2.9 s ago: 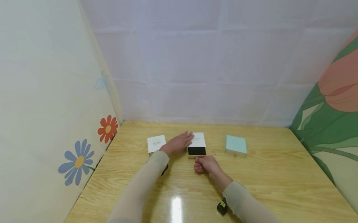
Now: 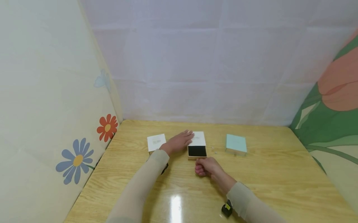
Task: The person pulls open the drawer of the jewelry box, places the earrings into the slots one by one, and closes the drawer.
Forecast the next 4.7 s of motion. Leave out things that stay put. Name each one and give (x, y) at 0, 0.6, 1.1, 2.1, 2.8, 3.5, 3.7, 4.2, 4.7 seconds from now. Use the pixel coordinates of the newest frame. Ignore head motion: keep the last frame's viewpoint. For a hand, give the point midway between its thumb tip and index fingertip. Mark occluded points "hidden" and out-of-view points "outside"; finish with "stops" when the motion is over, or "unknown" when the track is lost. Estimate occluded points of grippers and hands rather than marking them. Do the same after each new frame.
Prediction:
right hand: (199, 165) (211, 159) (219, 154) (220, 155) (220, 155) (220, 155) (219, 155) (217, 153) (213, 152)

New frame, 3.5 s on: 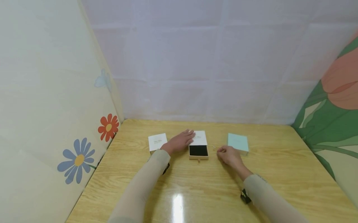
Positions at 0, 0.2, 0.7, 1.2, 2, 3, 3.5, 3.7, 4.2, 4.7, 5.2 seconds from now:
small star earring: (218, 151) (217, 151) (214, 150) (211, 150) (205, 150) (201, 150) stops
right hand: (221, 155) (221, 155) (218, 153) (215, 152) (208, 151) stops

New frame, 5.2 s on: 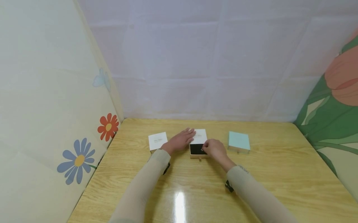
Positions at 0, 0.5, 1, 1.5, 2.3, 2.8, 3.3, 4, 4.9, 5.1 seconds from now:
right hand: (207, 151) (207, 150) (211, 143) (216, 140) (218, 145) (218, 146) stops

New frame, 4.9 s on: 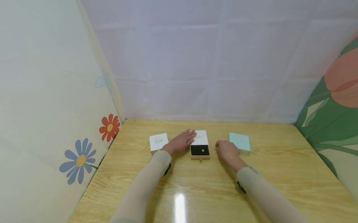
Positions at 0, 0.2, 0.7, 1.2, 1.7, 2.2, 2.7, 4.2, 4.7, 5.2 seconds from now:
small star earring: (216, 147) (216, 147) (216, 147) (214, 148) (213, 148) (212, 146) (210, 146) (208, 142) (206, 142) (205, 143)
right hand: (220, 149) (220, 150) (220, 150) (218, 150) (217, 150) (216, 148) (214, 148) (212, 144) (211, 144) (209, 145)

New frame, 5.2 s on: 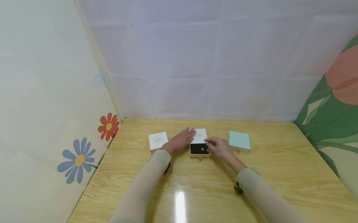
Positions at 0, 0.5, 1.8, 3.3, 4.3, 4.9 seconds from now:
small star earring: (205, 142) (203, 143) (200, 144) (196, 148) stops
right hand: (208, 144) (208, 144) (203, 146) (198, 150) stops

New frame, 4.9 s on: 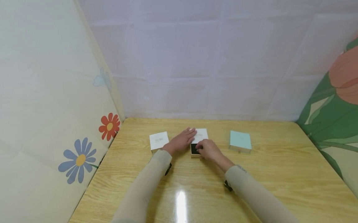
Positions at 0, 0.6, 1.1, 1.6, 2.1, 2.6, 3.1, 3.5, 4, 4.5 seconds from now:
right hand: (200, 151) (200, 151) (200, 151) (200, 149) (205, 148) (206, 153) (206, 159) (205, 163) stops

